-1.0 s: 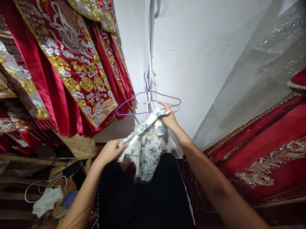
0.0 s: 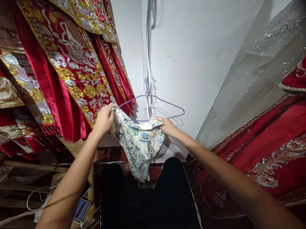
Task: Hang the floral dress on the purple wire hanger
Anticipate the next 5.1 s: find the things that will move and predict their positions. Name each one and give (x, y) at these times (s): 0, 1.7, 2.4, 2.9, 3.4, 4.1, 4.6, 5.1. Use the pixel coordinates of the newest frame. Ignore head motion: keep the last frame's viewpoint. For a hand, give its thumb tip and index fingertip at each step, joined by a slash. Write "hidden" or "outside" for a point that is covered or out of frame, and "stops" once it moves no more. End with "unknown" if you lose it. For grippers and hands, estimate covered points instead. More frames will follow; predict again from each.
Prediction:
white floral dress: (140, 144) (152, 136) (150, 145) (110, 186) (143, 135) (148, 135) stops
purple wire hanger: (148, 105) (147, 101) (122, 111) (125, 130) (161, 95) (152, 104) stops
left hand: (114, 111)/(117, 110) (119, 107)/(121, 110) (129, 111)/(132, 115) (132, 116)/(157, 126) (119, 131)/(131, 129) (148, 157)/(142, 148) (150, 156)/(144, 147) (158, 159)/(158, 162)

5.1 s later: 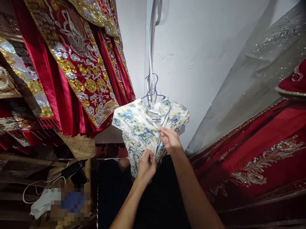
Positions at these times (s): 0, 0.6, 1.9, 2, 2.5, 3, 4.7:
white floral dress: (148, 132) (154, 134) (152, 161) (152, 168) (152, 143) (147, 139) (159, 130)
purple wire hanger: (152, 102) (152, 102) (152, 102) (152, 102) (152, 102) (160, 101) (160, 91)
left hand: (155, 156)/(156, 159) (156, 126)/(158, 122) (148, 136)/(150, 138) (157, 139)/(158, 140) (134, 144)/(129, 147) (127, 113)/(126, 118) (140, 90)/(138, 80)
right hand: (160, 127)/(159, 131) (162, 110)/(161, 114) unknown

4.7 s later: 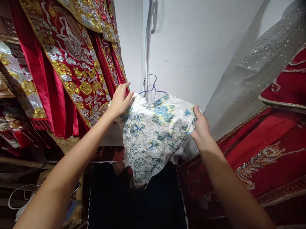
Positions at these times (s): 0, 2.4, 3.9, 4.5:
white floral dress: (152, 134) (140, 136) (140, 134) (141, 132)
purple wire hanger: (154, 95) (140, 104) stops
left hand: (134, 93)/(133, 84) (129, 156)/(130, 152) (143, 158)/(144, 162) (141, 148)/(142, 147)

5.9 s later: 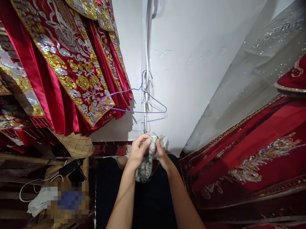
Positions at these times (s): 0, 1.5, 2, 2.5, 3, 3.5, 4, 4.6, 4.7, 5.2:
white floral dress: (146, 160) (141, 135) (153, 127) (145, 131) (155, 121) (143, 174) (138, 132) (145, 128) (142, 129) (146, 131)
purple wire hanger: (138, 98) (148, 99) (146, 91) (144, 95) (134, 86) (132, 124) (154, 91) (151, 89) (147, 90) (154, 93)
left hand: (150, 138)/(151, 139) (120, 105)/(124, 99) (120, 94)/(117, 96) (122, 97)/(119, 106) (127, 96)/(123, 101) (147, 108)/(151, 111) (116, 106)/(128, 113) (135, 129)/(135, 126) (136, 131)/(132, 125) (142, 146)/(135, 139)
right hand: (157, 138)/(145, 141) (161, 119)/(155, 115) (178, 97)/(176, 103) unknown

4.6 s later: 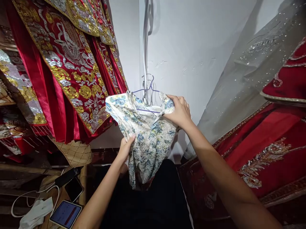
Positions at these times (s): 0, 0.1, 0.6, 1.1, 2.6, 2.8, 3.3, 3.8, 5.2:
white floral dress: (144, 135) (141, 135) (145, 138) (143, 139) (148, 135) (152, 141) (149, 140) (143, 134) (143, 153)
left hand: (135, 136)/(134, 133) (135, 137)/(131, 132) (141, 153)/(134, 146) (139, 155)/(135, 150) (156, 162)/(156, 163) (154, 139)/(152, 127) (152, 114)/(153, 114) unknown
right hand: (163, 114)/(167, 96) (162, 115)/(163, 97) (157, 145)/(155, 151) (156, 148)/(156, 154) (158, 105)/(157, 108) (156, 109)/(155, 113) (152, 116)/(150, 121) (149, 142)/(148, 147) (150, 113)/(148, 113)

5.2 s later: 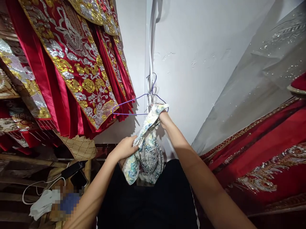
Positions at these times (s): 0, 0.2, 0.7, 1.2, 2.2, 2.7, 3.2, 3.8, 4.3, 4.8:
white floral dress: (147, 149) (144, 150) (149, 145) (149, 145) (159, 136) (153, 134) (160, 128) (141, 177) (131, 140) (145, 135)
purple wire hanger: (144, 102) (144, 102) (163, 102) (163, 102) (155, 99) (153, 97) (162, 84) (141, 124) (141, 99) (141, 96)
left hand: (138, 147)/(139, 146) (132, 152)/(131, 153) (129, 123)/(128, 124) (125, 123)/(123, 124) (128, 102)/(133, 103) (130, 99)/(125, 106) (143, 84)/(143, 85) (148, 122)/(151, 123) unknown
right hand: (155, 109)/(153, 109) (156, 117)/(154, 117) (176, 124)/(169, 122) (171, 126)/(166, 125) (194, 110)/(186, 112) unknown

